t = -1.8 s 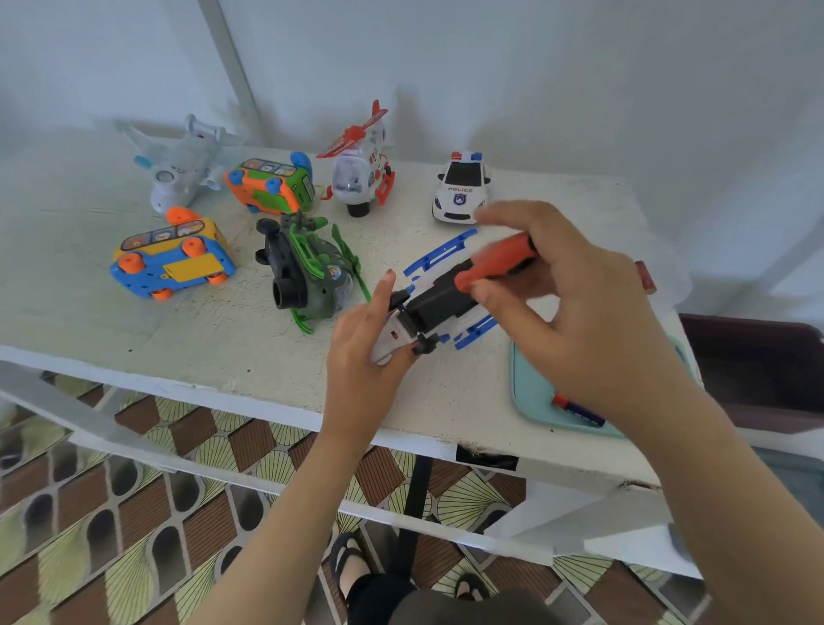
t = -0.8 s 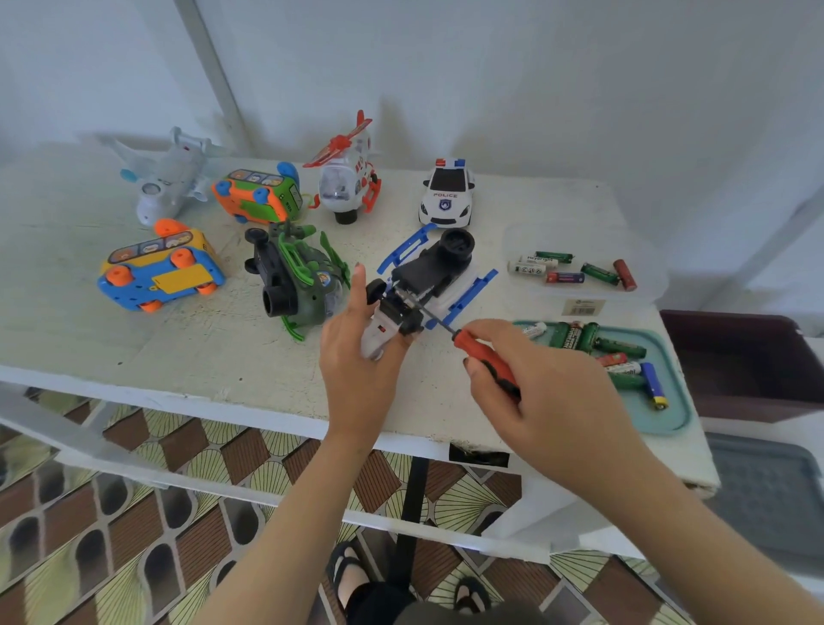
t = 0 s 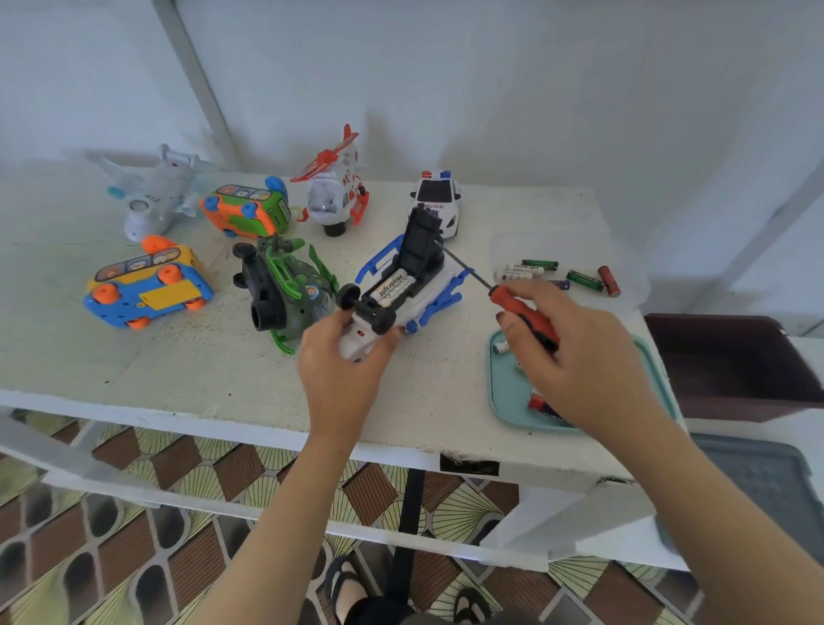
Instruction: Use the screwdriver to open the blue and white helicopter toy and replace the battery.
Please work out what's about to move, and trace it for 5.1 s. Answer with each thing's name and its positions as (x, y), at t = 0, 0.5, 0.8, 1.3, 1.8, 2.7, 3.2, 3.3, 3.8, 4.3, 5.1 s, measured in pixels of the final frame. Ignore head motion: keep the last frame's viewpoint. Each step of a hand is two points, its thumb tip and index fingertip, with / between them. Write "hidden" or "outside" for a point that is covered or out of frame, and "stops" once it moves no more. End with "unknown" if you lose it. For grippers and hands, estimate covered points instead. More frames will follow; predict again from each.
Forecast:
blue and white toy helicopter: (399, 286) (407, 287) (419, 292) (457, 248) (514, 214) (540, 194) (547, 198) (547, 199) (550, 203) (547, 197) (550, 189)
red-handled screwdriver: (507, 302) (524, 297) (529, 298) (581, 284) (608, 276) (608, 278) (640, 247) (638, 238) (636, 236) (646, 247) (606, 256)
white battery with black lettering: (395, 290) (402, 295) (418, 300) (458, 254) (524, 220) (584, 185) (595, 268) stops
white battery with black lettering: (388, 282) (394, 287) (410, 291) (451, 242) (517, 210) (537, 195) (545, 196) (544, 197) (550, 202) (561, 283) (561, 283)
left hand: (402, 324)/(373, 312) (397, 329)/(374, 314) (404, 330)/(382, 314) (428, 276)/(407, 250) (482, 235)/(476, 204) (510, 218)/(501, 192) (508, 217)/(502, 190) (508, 217)/(501, 191) (511, 222)/(505, 194) (509, 213)/(506, 186) (517, 209)/(511, 185)
right hand: (507, 309)/(499, 290) (532, 307)/(514, 289) (531, 306)/(520, 291) (584, 289)/(563, 285) (588, 281)/(583, 278) (590, 279)/(586, 288) (628, 248)/(616, 256) (629, 236)/(616, 244) (628, 243)/(616, 244) (638, 247)/(626, 250) (594, 255)/(582, 273)

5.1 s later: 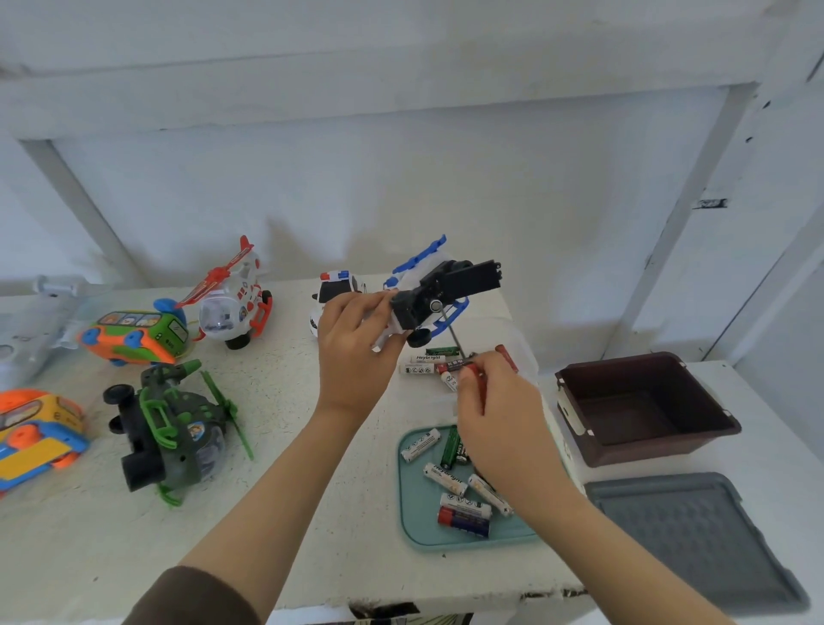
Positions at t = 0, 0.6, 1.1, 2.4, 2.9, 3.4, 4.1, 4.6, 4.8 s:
blue and white toy helicopter: (425, 294) (410, 303) (365, 320) (314, 432) (304, 424) stops
red-handled screwdriver: (469, 369) (474, 389) (467, 414) (347, 511) (347, 511) hidden hidden hidden hidden
white battery: (420, 445) (420, 445) (420, 445) (410, 446) (349, 448) (301, 430) (303, 432) stops
left hand: (398, 316)/(390, 293) (391, 323)/(394, 303) (354, 353)/(321, 340) (298, 473)/(248, 424) (291, 466)/(246, 419) (284, 472)/(244, 420) (283, 473)/(241, 422) (281, 475)/(243, 421) (292, 473)/(253, 430)
right hand: (465, 362)/(458, 380) (470, 381)/(466, 394) (454, 381)/(457, 393) (414, 430)/(391, 428) (340, 453)/(333, 437) (300, 434)/(300, 420) (306, 452)/(285, 443) (313, 451)/(297, 449) (314, 455)/(301, 457)

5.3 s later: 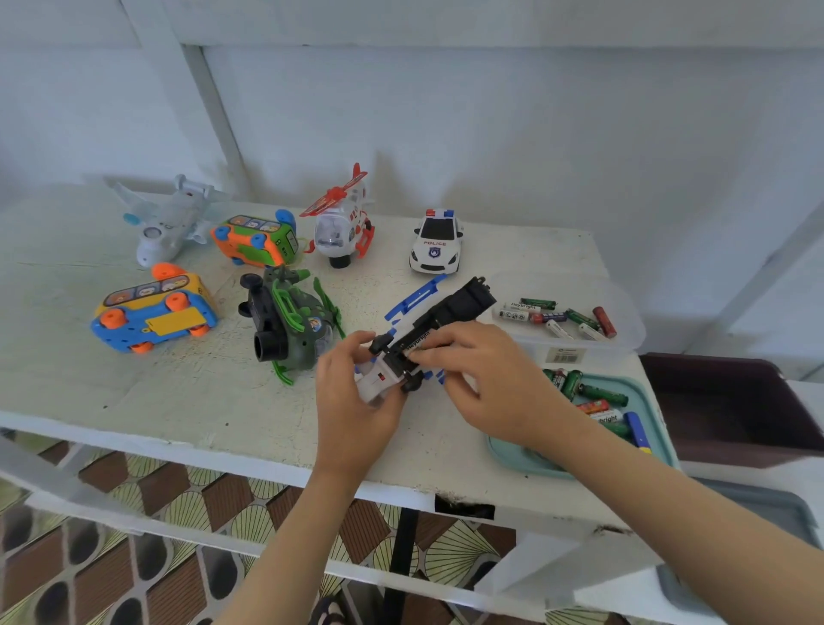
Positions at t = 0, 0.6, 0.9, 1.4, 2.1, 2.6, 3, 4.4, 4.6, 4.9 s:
dark blue and red battery: hidden (537, 446) (522, 434) (433, 336) (415, 357) (427, 349) (427, 352) (419, 350) stops
green battery: hidden hidden hidden hidden hidden hidden (536, 384) (415, 334) stops
right hand: (449, 366)/(412, 364) (524, 442)/(535, 435) (511, 424)/(516, 424) (434, 335)/(428, 333) (437, 361)/(421, 360) (527, 367)/(533, 366) (524, 380)/(533, 366) (435, 338)/(431, 310) (434, 348)/(421, 313) (435, 358)/(423, 322)

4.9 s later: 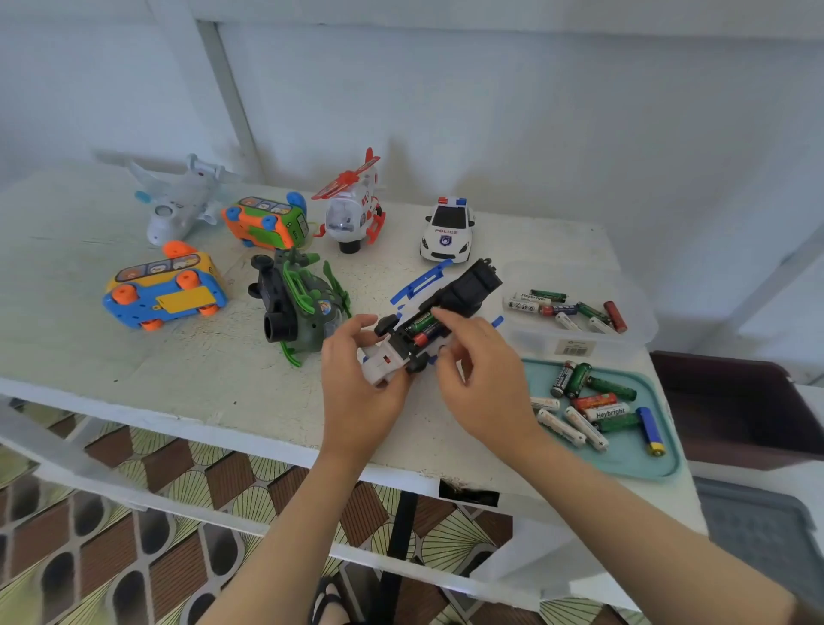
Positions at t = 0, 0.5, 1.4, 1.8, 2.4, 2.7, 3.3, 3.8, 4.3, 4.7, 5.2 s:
blue and white toy helicopter: (425, 322) (422, 322) (393, 305) (393, 303) (399, 312) (415, 322) (409, 322) (408, 324) (410, 324) (411, 328) (411, 340)
red-handled screwdriver: hidden hidden (411, 364) (398, 377) (432, 341) (450, 248) (433, 251) (431, 253) (433, 253) (420, 264) (413, 297)
left hand: (403, 360)/(375, 317) (402, 361)/(374, 319) (387, 341)/(337, 316) (386, 340)/(337, 318) (395, 350)/(348, 319) (407, 359)/(367, 323) (404, 356)/(361, 322) (403, 354)/(360, 318) (403, 356)/(361, 318) (405, 358)/(365, 323) (395, 368)/(364, 330)
right hand: (444, 344)/(434, 308) (460, 294)/(459, 281) (481, 319)/(468, 305) (409, 388)/(399, 376) (424, 341)/(418, 317) (448, 248)/(458, 196) (432, 251)/(440, 207) (429, 254)/(433, 210) (432, 255)/(435, 210) (420, 263)/(407, 208) (424, 299)/(395, 252)

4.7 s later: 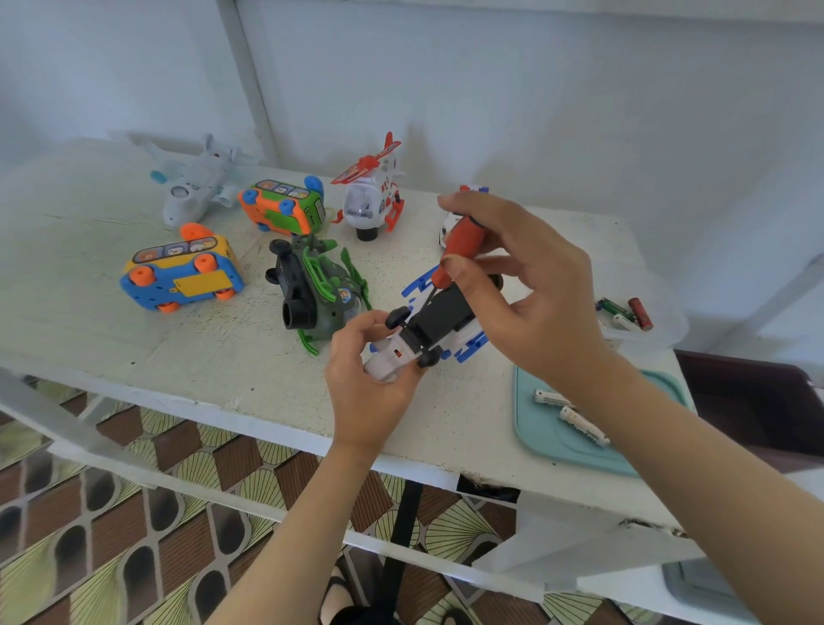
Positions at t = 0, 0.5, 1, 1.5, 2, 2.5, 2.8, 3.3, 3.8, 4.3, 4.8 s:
blue and white toy helicopter: (435, 320) (435, 332) (431, 332) (434, 331) (435, 331) (426, 336) (430, 336) (434, 330) stops
red-handled screwdriver: (456, 254) (448, 289) (451, 289) (452, 284) (455, 295) (454, 295) (429, 297) (436, 293) (449, 288) (462, 286) (443, 284)
left hand: (428, 350)/(388, 313) (418, 359)/(386, 320) stops
right hand: (455, 253)/(447, 194) (459, 291)/(434, 240) (459, 286)/(446, 238) (467, 265)/(449, 215) (458, 263)/(446, 215) (417, 276)/(419, 244) (429, 292)/(415, 222) (449, 266)/(423, 206) (457, 255)/(447, 204) (448, 256)/(446, 213) (456, 264)/(440, 203)

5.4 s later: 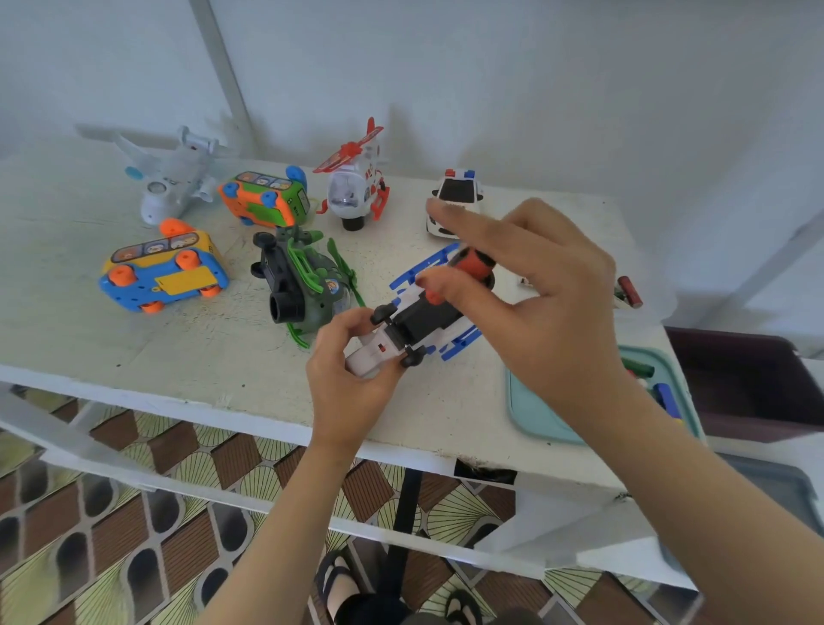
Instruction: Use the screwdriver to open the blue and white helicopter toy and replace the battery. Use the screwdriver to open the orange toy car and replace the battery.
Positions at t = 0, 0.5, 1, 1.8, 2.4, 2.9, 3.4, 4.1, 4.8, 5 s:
blue and white toy helicopter: (422, 317) (423, 318) (426, 318) (434, 309) (424, 293) (360, 240) (232, 197) (206, 96) (292, 108) (274, 119)
red-handled screwdriver: (461, 273) (456, 263) (448, 270) (599, 365) (594, 359) (564, 339) hidden hidden hidden hidden
orange and green toy car: (265, 198) (265, 198) (265, 198) (265, 198) (265, 198) (265, 198) (265, 198) (265, 198) (225, 137) (153, 98)
left hand: (407, 349)/(376, 312) (409, 349)/(375, 312) (409, 346)/(376, 312) (411, 348)/(374, 311) (402, 326)/(349, 279) (307, 220)/(293, 209) (191, 177)/(194, 197) (208, 155)/(224, 159) (239, 138)/(220, 123) (167, 82)/(167, 89)
right hand: (436, 251)/(444, 194) (452, 235)/(455, 170) (460, 258)/(443, 193) (613, 386)/(620, 367) (577, 357)/(586, 304) (387, 282)/(394, 210) (307, 296)/(210, 170) (201, 141)/(243, 69) (281, 102)/(319, 114) (259, 112)/(285, 130)

